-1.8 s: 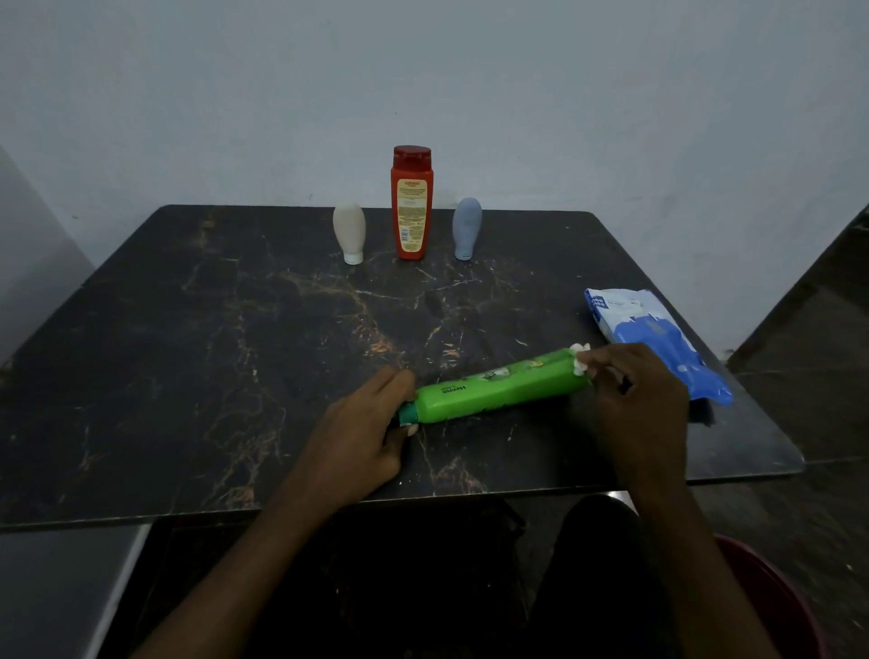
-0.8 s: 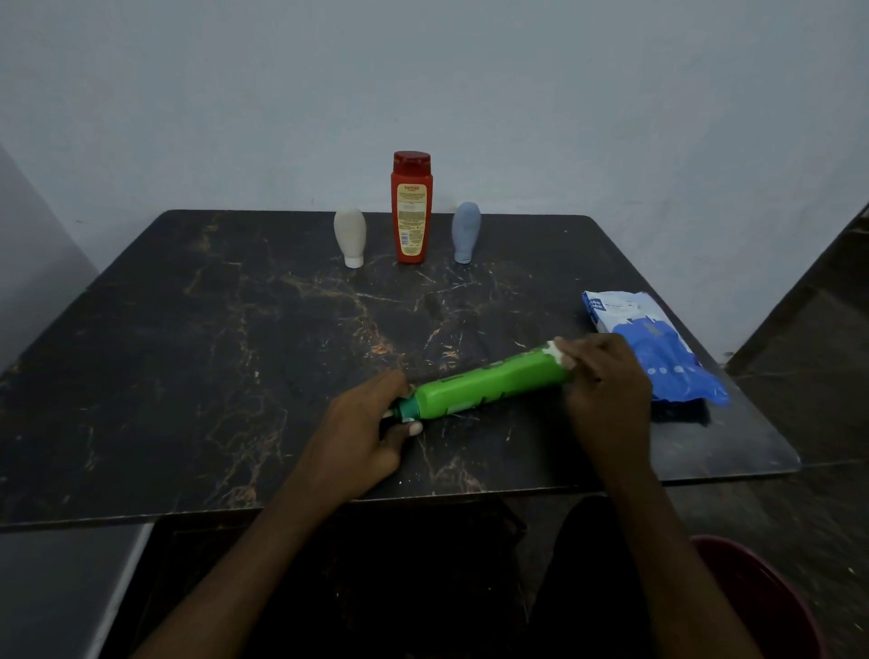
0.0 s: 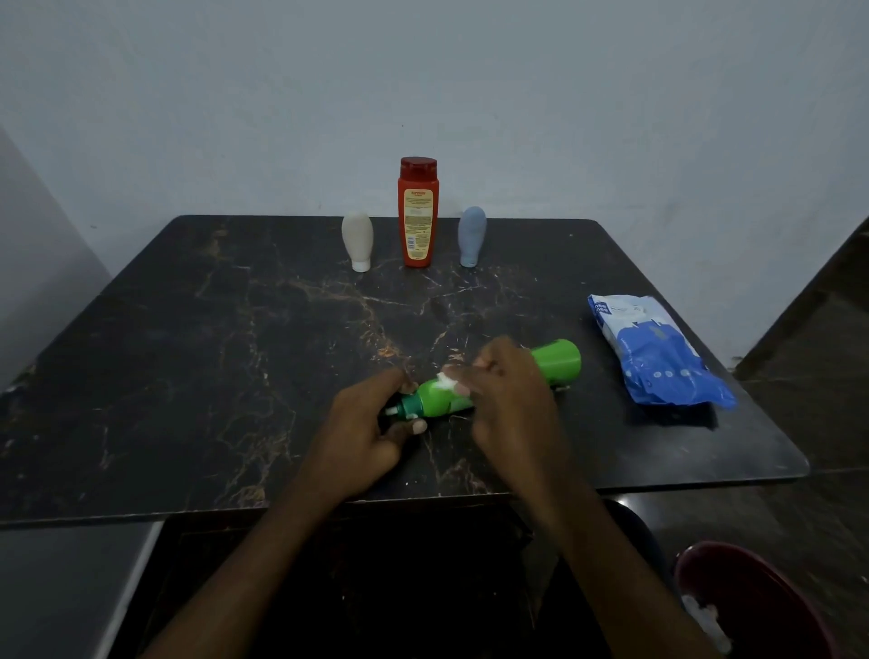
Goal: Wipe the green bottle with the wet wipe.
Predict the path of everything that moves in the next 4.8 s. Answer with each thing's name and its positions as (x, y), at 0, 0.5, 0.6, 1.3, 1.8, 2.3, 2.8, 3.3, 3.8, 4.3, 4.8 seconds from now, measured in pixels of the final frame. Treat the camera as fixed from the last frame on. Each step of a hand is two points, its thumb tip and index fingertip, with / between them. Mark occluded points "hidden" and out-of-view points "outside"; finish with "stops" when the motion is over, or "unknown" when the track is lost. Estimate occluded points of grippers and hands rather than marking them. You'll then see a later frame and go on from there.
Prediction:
green pump bottle: (486, 380) (475, 371) (464, 363) (433, 306) (429, 380) (430, 385) (431, 386) (433, 390) (418, 369) (422, 376) (422, 377)
white wet wipe: (447, 382) (562, 343) (558, 345) (451, 410) (523, 368) (506, 372) (510, 364) (539, 382) (519, 391) (510, 404) (514, 405)
left hand: (422, 424)/(413, 399) (421, 409)/(407, 380) (409, 395)/(395, 362) (476, 316)/(426, 265) (475, 409)/(455, 332) (475, 416)/(454, 346) (473, 418)/(460, 329) (473, 424)/(453, 344) (458, 385)/(425, 319) (457, 397)/(436, 326) (458, 403)/(437, 329)
right hand: (476, 399)/(448, 368) (565, 345)/(559, 329) (557, 350)/(549, 330) (445, 416)/(434, 408) (539, 381)/(531, 363) (521, 389)/(506, 360) (526, 385)/(511, 354) (532, 393)/(526, 402) (514, 398)/(491, 384) (506, 397)/(503, 383) (504, 396)/(505, 386)

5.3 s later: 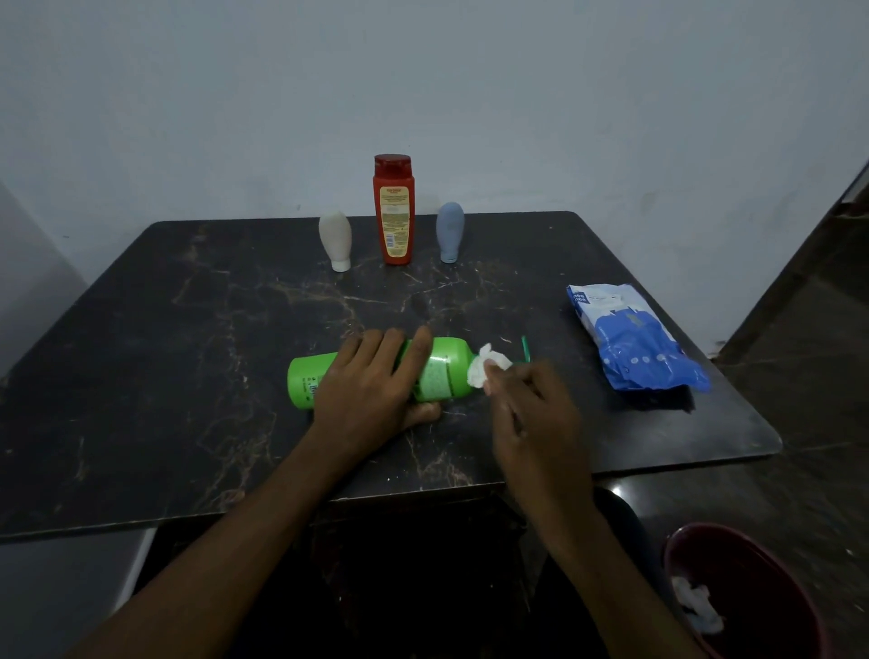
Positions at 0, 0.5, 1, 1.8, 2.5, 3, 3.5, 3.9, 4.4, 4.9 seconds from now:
green pump bottle: (398, 374) (389, 366) (376, 361) (367, 356) (373, 360) (320, 326) (364, 366) (356, 379) stops
white wet wipe: (486, 364) (505, 382) (482, 315) (505, 336) (482, 311) (504, 337) (465, 375) (463, 375) (453, 402) (474, 379)
left hand: (435, 399)/(413, 325) (435, 384)/(393, 323) (422, 378)/(370, 320) (415, 371)/(357, 319) (426, 376)/(370, 318) (310, 273)/(301, 277) (349, 311)/(369, 325) (348, 329)/(359, 337) (351, 326)/(358, 333) (357, 321)/(363, 329)
right hand: (499, 383)/(491, 366) (514, 395)/(507, 394) (504, 323)/(494, 292) (506, 342)/(509, 333) (468, 309)/(466, 297) (513, 330)/(511, 327) (458, 377)/(463, 350) (466, 368)/(464, 363) (446, 401)/(445, 400) (472, 378)/(472, 367)

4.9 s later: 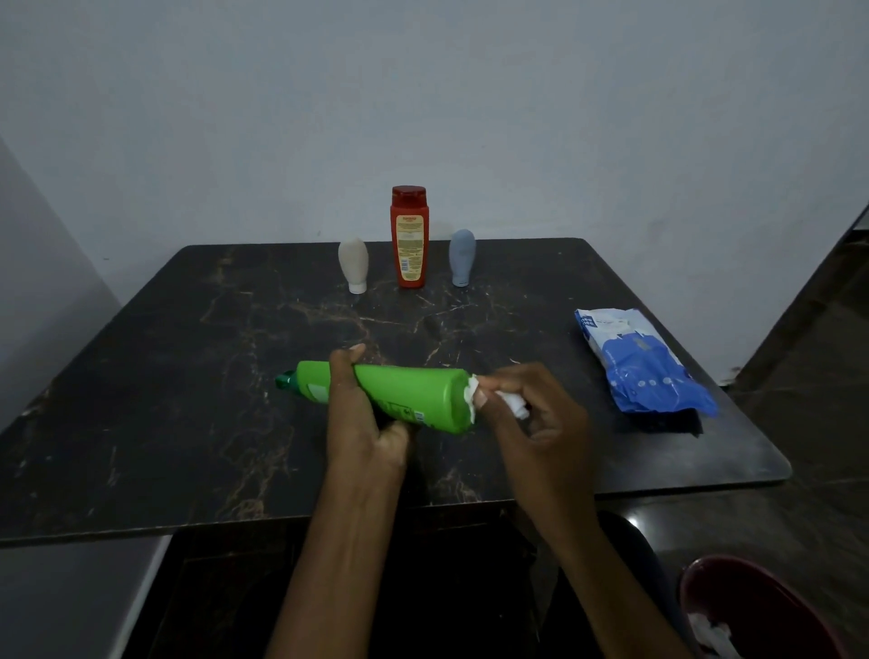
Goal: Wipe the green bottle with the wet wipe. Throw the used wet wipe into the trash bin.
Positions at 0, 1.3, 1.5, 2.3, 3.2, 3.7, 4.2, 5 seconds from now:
green pump bottle: (376, 390) (465, 306) (476, 274) (519, 230) (515, 233) (515, 233) (515, 233) hidden
white wet wipe: (483, 397) (523, 384) (545, 359) (538, 249) (563, 224) (638, 217) (847, 352) (837, 589)
left hand: (374, 341)/(379, 348) (486, 266)/(470, 246) (504, 246)/(490, 219) (536, 208)/(522, 188) (521, 175)/(509, 161) (629, 214)/(628, 209) (826, 353)/(827, 348) (816, 543)/(816, 541)
right hand: (481, 396)/(481, 386) (526, 376)/(519, 366) (554, 352)/(550, 347) (537, 250)/(535, 244) (567, 227)/(564, 216) (645, 229)/(657, 210) outside (855, 637)/(846, 629)

